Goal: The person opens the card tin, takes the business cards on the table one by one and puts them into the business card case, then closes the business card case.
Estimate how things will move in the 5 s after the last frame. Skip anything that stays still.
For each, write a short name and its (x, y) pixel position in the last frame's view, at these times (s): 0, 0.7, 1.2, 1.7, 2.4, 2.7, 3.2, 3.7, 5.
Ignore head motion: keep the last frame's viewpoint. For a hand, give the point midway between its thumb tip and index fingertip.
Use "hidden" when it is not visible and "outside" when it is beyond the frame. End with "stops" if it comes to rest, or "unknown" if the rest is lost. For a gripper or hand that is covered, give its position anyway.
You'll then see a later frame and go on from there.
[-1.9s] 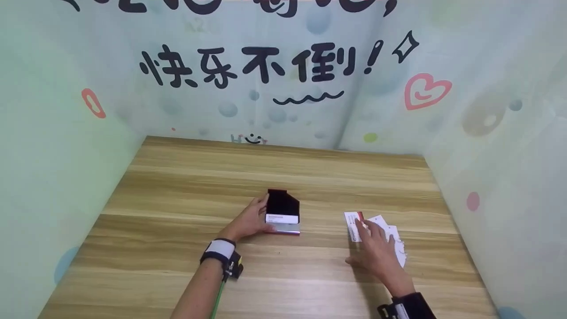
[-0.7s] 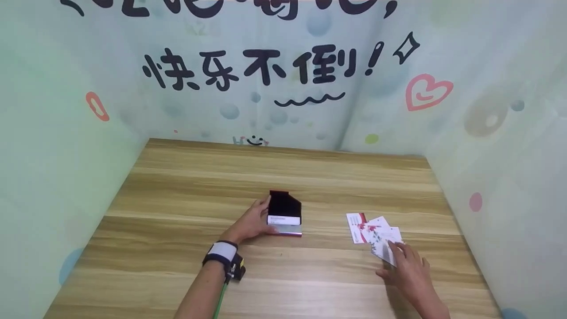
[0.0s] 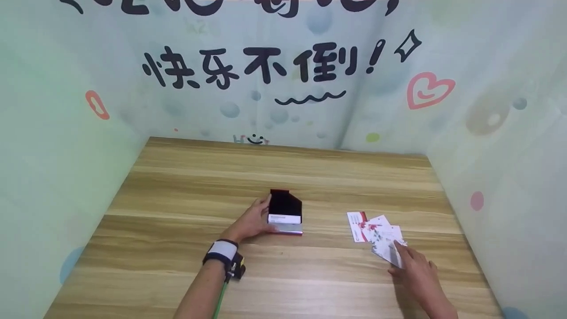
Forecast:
white business card with gray-green floral print: (388, 251) (387, 250) (386, 248) (373, 233) (346, 216) (331, 210) (316, 209) (303, 205) (282, 210)
right hand: (391, 250) (394, 246) (392, 244) (377, 228) (350, 210) (335, 204) (319, 202) (307, 198) (286, 209)

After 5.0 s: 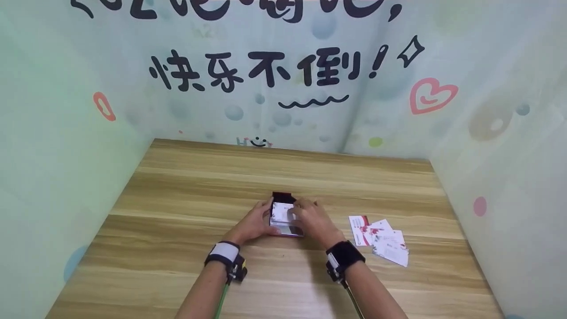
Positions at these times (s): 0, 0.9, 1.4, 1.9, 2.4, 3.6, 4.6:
right hand: (288, 212) (286, 212) (284, 218) (285, 221) (284, 223) (288, 232) (336, 243)

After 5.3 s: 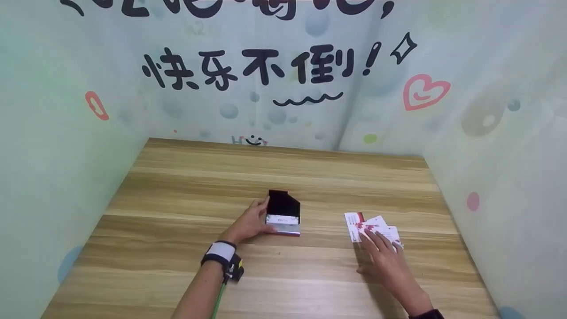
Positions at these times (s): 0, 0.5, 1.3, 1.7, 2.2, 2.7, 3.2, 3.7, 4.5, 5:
white business card with gray-green floral print: (390, 245) (383, 246) (382, 254) (383, 254) (383, 252) (378, 245) (364, 231) (348, 222) (313, 209) (295, 203)
right hand: (359, 246) (380, 249) (383, 250) (384, 251) (384, 251) (379, 241) (365, 226) (348, 217) (313, 203) (296, 198)

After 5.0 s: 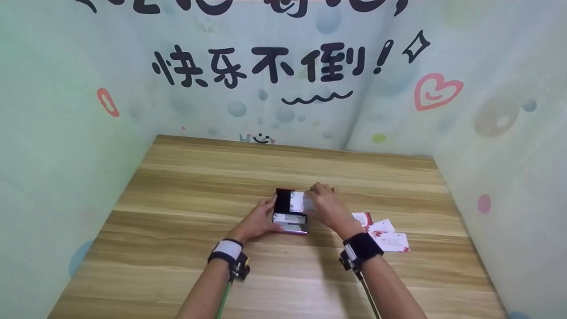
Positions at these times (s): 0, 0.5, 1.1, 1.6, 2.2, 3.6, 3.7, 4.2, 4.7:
white business card with gray-green floral print: (303, 202) (290, 205) (284, 210) (283, 213) (282, 215) (284, 220) (285, 219) stops
right hand: (303, 197) (291, 200) (287, 203) (284, 205) (287, 211) (287, 219) (287, 218) (324, 225) (359, 232)

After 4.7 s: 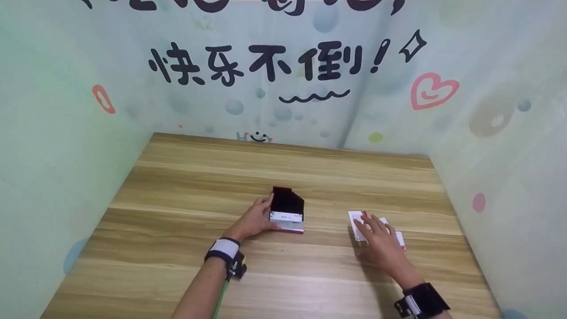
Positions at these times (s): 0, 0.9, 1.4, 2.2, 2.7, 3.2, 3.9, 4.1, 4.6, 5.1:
white business card with red flowers: (398, 239) (383, 239) (385, 240) (383, 240) (378, 233) (357, 220) (336, 210) (331, 209) (316, 211) (297, 211)
right hand: (355, 230) (377, 235) (389, 233) (390, 235) (384, 226) (362, 212) (343, 202) (337, 202) (321, 204) (304, 204)

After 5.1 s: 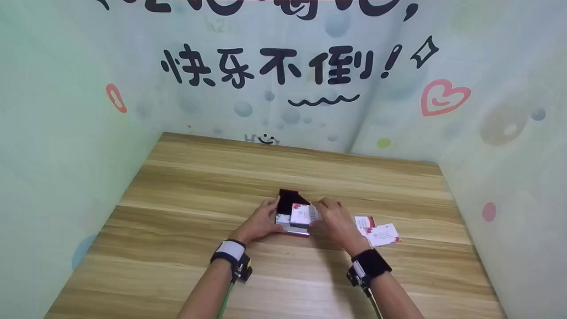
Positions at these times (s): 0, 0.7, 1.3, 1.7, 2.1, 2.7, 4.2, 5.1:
white business card with red flowers: (305, 214) (293, 213) (289, 213) (288, 214) (288, 216) (288, 220) (293, 220) (293, 220)
right hand: (310, 208) (299, 205) (293, 210) (290, 211) (289, 215) (291, 219) (348, 221) (380, 233)

